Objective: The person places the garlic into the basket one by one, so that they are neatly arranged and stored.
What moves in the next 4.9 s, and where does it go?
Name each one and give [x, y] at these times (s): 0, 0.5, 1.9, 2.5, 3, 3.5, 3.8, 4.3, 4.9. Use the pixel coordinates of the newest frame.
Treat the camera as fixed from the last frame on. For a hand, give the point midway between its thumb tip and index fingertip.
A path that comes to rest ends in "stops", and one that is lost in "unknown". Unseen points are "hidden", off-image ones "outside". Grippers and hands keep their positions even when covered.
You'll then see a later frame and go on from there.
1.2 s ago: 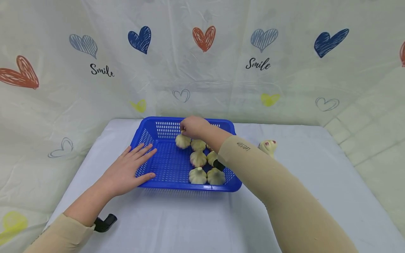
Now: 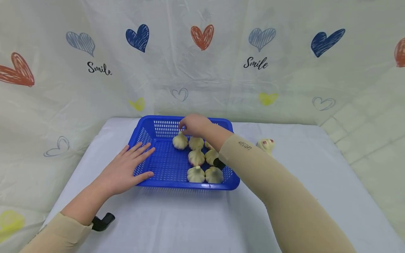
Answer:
white garlic bulb: [266, 145] hidden [267, 146] [266, 148] [267, 155] [264, 159] [261, 161] stops
right hand: [186, 132] [197, 122] [271, 144] [268, 146] [269, 156] [265, 161] [264, 162] [266, 158] [268, 155]

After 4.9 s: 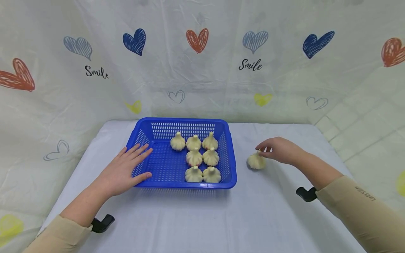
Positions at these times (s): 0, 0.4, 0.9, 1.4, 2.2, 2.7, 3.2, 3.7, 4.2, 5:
white garlic bulb: [256, 161] [256, 161] [255, 156] [248, 141] [206, 127] [182, 137] [178, 150] [178, 157] stops
right hand: [264, 154] [263, 155] [263, 150] [257, 135] [212, 119] [184, 129] [177, 144] [179, 149] [180, 150] [186, 139]

